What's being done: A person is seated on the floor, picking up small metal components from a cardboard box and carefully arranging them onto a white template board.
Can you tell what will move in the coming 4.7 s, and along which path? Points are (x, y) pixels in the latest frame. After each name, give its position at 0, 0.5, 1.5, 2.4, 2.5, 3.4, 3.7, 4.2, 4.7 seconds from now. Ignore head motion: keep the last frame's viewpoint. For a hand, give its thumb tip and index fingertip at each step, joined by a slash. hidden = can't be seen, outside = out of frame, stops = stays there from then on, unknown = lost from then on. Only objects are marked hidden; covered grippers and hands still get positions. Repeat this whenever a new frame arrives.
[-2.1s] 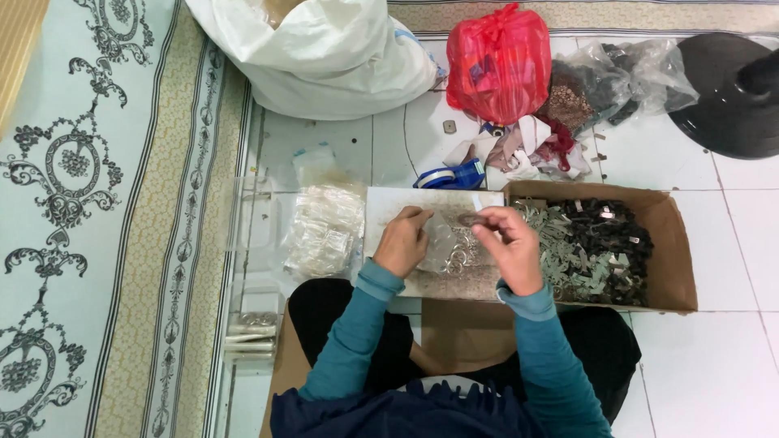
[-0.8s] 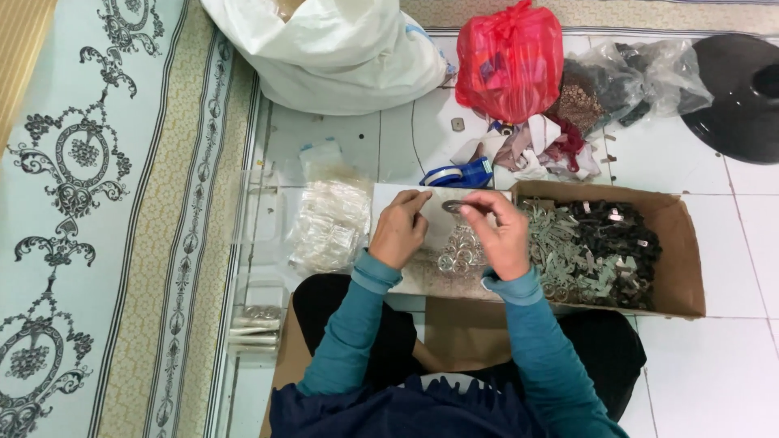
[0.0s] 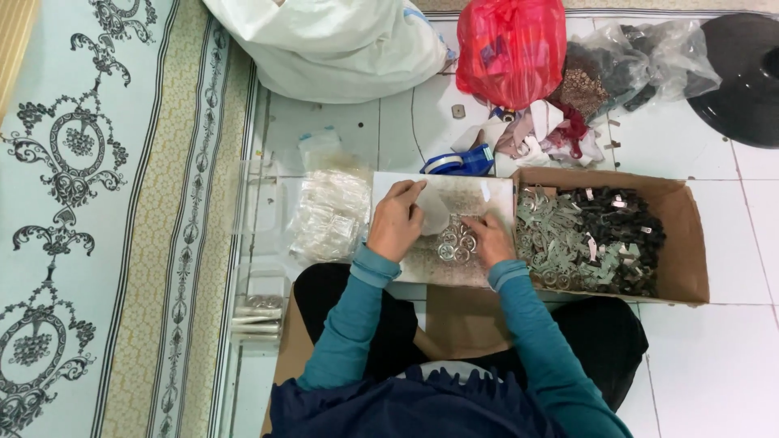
small clear plastic bag: (432, 211) (433, 211) (432, 209) (439, 213) (440, 213) (442, 209) (451, 203) (452, 205) (446, 208)
silver metal ring: (465, 226) (483, 213) hidden hidden hidden hidden hidden hidden hidden
silver metal ring: hidden (444, 251) (446, 252) (469, 227) (477, 221) (438, 218) hidden hidden hidden
silver metal ring: hidden hidden hidden hidden hidden hidden hidden (448, 244) (469, 229)
left hand: (413, 204)/(423, 181) (416, 208)/(424, 183) (412, 206)/(420, 179) (419, 209)/(427, 183) (420, 207)/(428, 183) (420, 207)/(428, 181) (427, 202)/(437, 175) (429, 202)/(441, 174) (425, 205)/(434, 180)
right hand: (478, 232)/(461, 220) (485, 215)/(491, 207) (444, 261)/(451, 252) (469, 232)/(477, 213) (482, 218)/(496, 199) (449, 249)/(455, 238) (449, 250)/(450, 234) (449, 252)/(449, 234) (467, 231)/(475, 226)

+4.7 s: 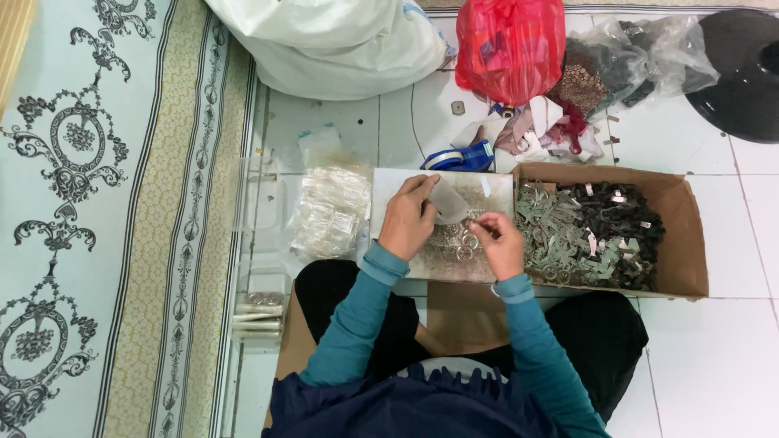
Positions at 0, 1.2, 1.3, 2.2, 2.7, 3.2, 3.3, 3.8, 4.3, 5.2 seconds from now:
small clear plastic bag: (448, 202) (445, 210) (450, 205) (455, 195) (451, 200) (455, 197) (462, 195) (459, 199) (458, 201) (467, 197)
silver metal ring: hidden hidden hidden (453, 226) (483, 198) hidden hidden hidden hidden hidden
left hand: (427, 199)/(436, 174) (427, 207)/(435, 182) (428, 205)/(437, 180) (431, 194)/(441, 165) (427, 197)/(435, 172) (432, 194)/(440, 169) (439, 191)/(450, 164) (438, 198)/(448, 172) (435, 198)/(445, 173) (442, 197)/(453, 169)
right hand: (468, 226)/(476, 221) (459, 256)/(470, 246) (467, 245)/(479, 235) (449, 233)/(457, 220) (486, 200)/(499, 195) (477, 218)/(483, 211) (464, 238)/(477, 227) (467, 247)/(474, 230) (477, 232)/(483, 226) (462, 239)/(471, 224)

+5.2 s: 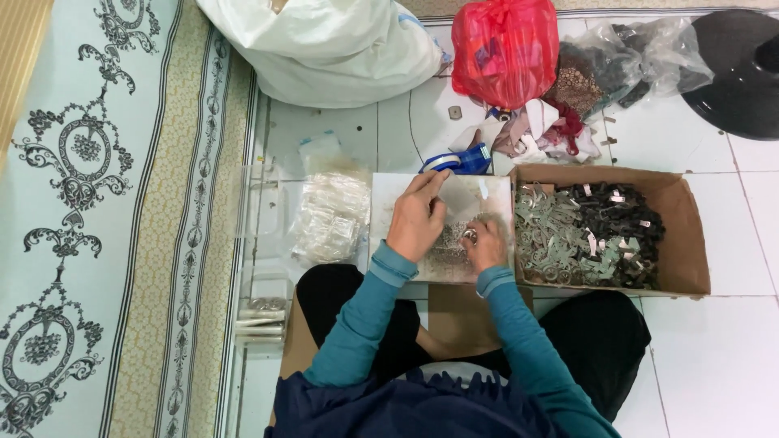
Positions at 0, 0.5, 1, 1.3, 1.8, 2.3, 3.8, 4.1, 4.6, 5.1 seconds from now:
small clear plastic bag: (460, 197) (453, 200) (443, 201) (448, 201) (436, 224) (447, 250) (446, 254) (443, 256) (446, 248) (441, 248)
silver metal ring: (470, 235) (485, 212) hidden hidden hidden hidden hidden hidden hidden hidden
left hand: (435, 197)/(446, 169) (429, 200)/(436, 175) (418, 197)/(427, 171) (421, 197)/(434, 170) (385, 209)/(392, 192) (434, 242)/(442, 229) (435, 263)/(446, 243) (417, 283)/(441, 266) (436, 273)/(439, 270) (424, 258)/(421, 258)
right hand: (461, 240)/(469, 225) (485, 206)/(492, 200) (461, 216)/(461, 184) (441, 207)/(441, 204) (448, 223)/(446, 219) (460, 258)/(448, 250) (451, 280)/(446, 257) (450, 288)/(442, 267) (459, 270)/(459, 262) (456, 251)/(466, 251)

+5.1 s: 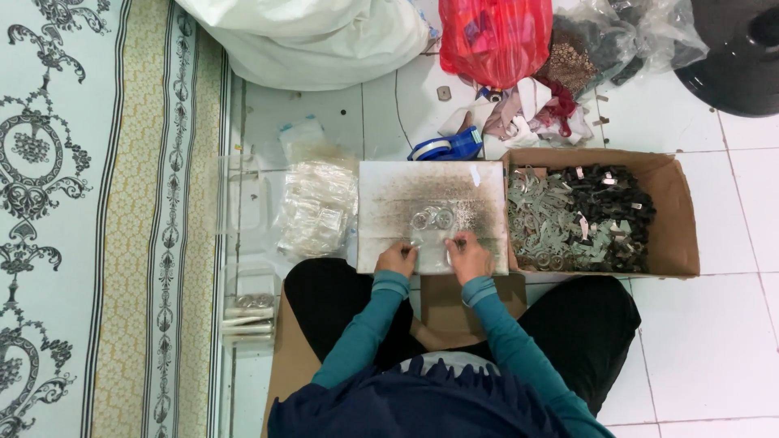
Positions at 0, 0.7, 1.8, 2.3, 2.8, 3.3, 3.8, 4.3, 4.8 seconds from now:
left hand: (415, 248)/(411, 249) (427, 276)/(441, 245) (430, 269)/(432, 246) (424, 249)/(415, 249) (425, 235)/(412, 238) (425, 240)/(423, 239) (424, 248)/(426, 242) (422, 247)/(419, 243) (417, 243)/(407, 246)
right hand: (447, 240)/(457, 239) (446, 244)/(453, 236) (446, 272)/(448, 256) (449, 244)/(455, 244) (450, 238)/(460, 239) (449, 237)/(451, 234) (443, 255)/(448, 238) (456, 244)/(457, 238) (458, 241)/(463, 238)

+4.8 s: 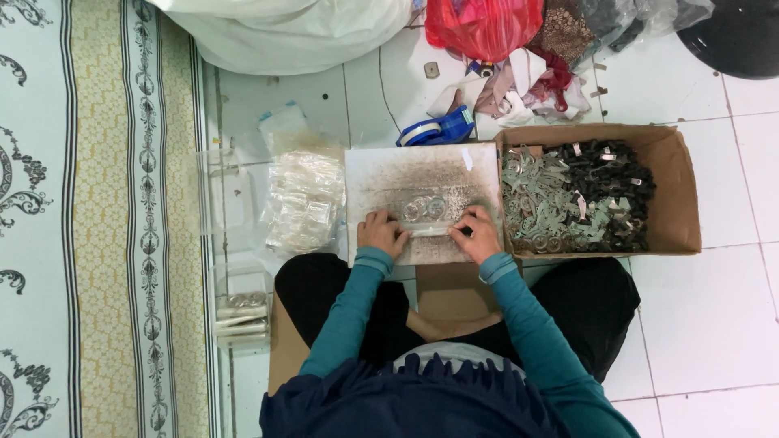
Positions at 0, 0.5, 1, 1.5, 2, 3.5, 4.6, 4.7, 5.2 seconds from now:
left hand: (408, 233)/(398, 237) (416, 235)/(418, 231) (417, 240)/(421, 235) (413, 230)/(406, 230) (404, 223)/(393, 227) (407, 230)/(418, 227) (413, 231)/(421, 224) stops
right hand: (450, 230)/(456, 225) (448, 230)/(439, 229) (446, 235)/(444, 228) (448, 226)/(451, 224) (448, 217)/(457, 216) (446, 221)/(453, 220) (467, 115)/(460, 110) (466, 115)/(457, 111) (457, 118)/(460, 115)

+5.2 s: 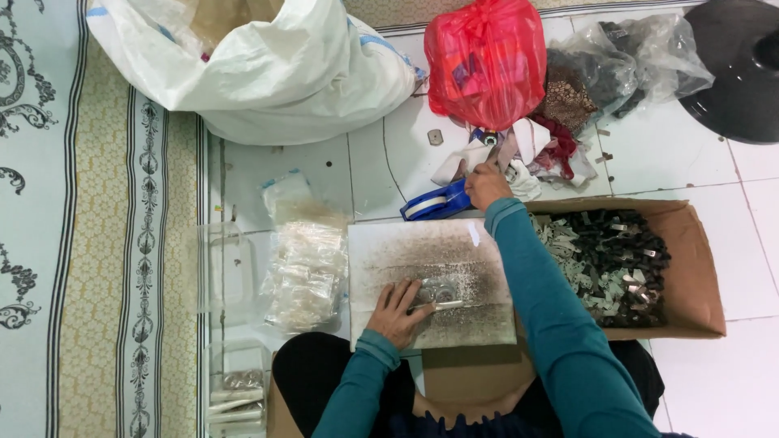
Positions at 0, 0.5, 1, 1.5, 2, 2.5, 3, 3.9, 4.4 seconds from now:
strip of clear tape: hidden (474, 178) (478, 177) (481, 179) (479, 179) (490, 172) (444, 282) (440, 299) (440, 301)
right hand: (465, 188)/(468, 185) (474, 187)/(467, 174) (481, 179)/(476, 168) (484, 182)/(482, 170) (479, 184)/(478, 170) (493, 174)/(498, 160) (450, 289)/(443, 278) (447, 297)/(438, 289) (449, 302)/(439, 286)

